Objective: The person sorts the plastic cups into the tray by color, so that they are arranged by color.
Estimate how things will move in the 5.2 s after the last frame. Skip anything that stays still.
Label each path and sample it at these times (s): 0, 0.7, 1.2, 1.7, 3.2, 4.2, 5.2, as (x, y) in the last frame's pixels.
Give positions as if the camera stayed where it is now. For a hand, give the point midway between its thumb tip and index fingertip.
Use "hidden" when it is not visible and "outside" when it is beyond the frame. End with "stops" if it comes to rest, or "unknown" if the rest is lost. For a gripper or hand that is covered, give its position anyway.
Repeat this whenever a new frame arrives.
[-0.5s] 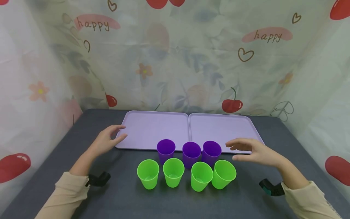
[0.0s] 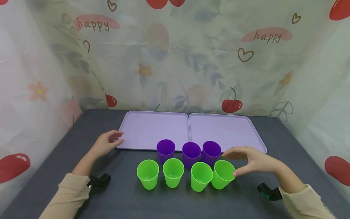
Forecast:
green plastic cup: (223, 174) (223, 174) (224, 172) (228, 163) (197, 124) (167, 122) (151, 124)
right hand: (226, 163) (224, 169) (224, 166) (229, 158) (199, 122) (168, 118) (152, 120)

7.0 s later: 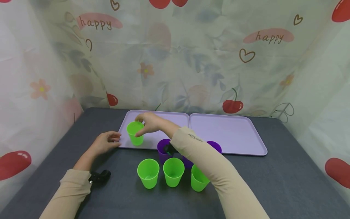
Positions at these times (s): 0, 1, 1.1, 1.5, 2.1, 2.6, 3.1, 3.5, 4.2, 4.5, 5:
green plastic cup: (199, 178) (199, 178) (199, 178) (199, 178) (199, 178) (199, 178) (199, 178) (199, 178) (199, 178) (201, 176) (204, 172)
right hand: (137, 128) (141, 122) (143, 121) (156, 120) (186, 135) (200, 147) (204, 158) (204, 163) (201, 169) (201, 169) (204, 164)

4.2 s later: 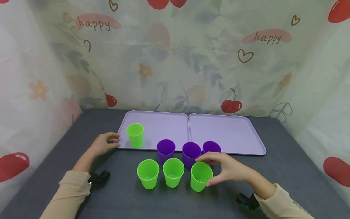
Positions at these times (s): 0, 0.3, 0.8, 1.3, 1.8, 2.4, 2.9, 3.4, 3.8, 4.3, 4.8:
green plastic cup: (201, 176) (201, 176) (203, 172) (207, 164) (210, 156) (210, 149) (207, 141) (201, 136) (196, 132) (189, 129) (184, 126)
right hand: (201, 169) (201, 169) (203, 164) (208, 157) (212, 151) (212, 142) (209, 136) (203, 130) (198, 126) (190, 123) (185, 120)

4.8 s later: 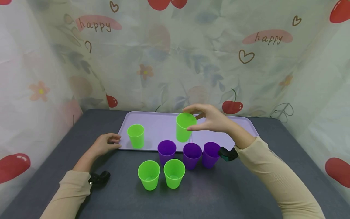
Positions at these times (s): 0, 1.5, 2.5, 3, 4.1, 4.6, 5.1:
green plastic cup: (185, 127) (170, 125) (161, 127) (157, 129) (154, 135) stops
right hand: (186, 120) (169, 118) (160, 120) (155, 122) (152, 128) (152, 130) (153, 127)

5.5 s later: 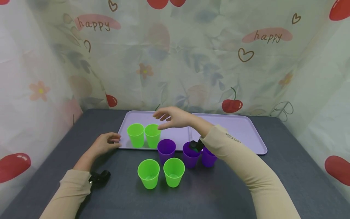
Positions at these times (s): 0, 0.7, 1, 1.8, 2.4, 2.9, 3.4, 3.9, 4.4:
green plastic cup: (174, 172) (174, 172) (174, 172) (174, 172) (174, 172) (174, 172) (174, 172) (176, 169) (180, 165)
right hand: (157, 122) (175, 130) (181, 136) (184, 155) (180, 163) (176, 165) (175, 166) (177, 163) (181, 158)

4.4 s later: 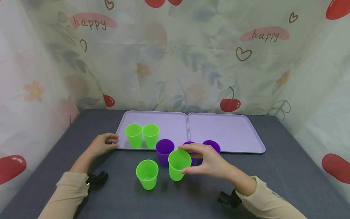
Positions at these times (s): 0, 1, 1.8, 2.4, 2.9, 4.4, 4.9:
green plastic cup: (179, 165) (189, 156) (194, 139) (193, 129) (189, 123) (177, 126) (174, 128)
right hand: (180, 158) (191, 150) (197, 133) (196, 123) (192, 117) (177, 119) (173, 122)

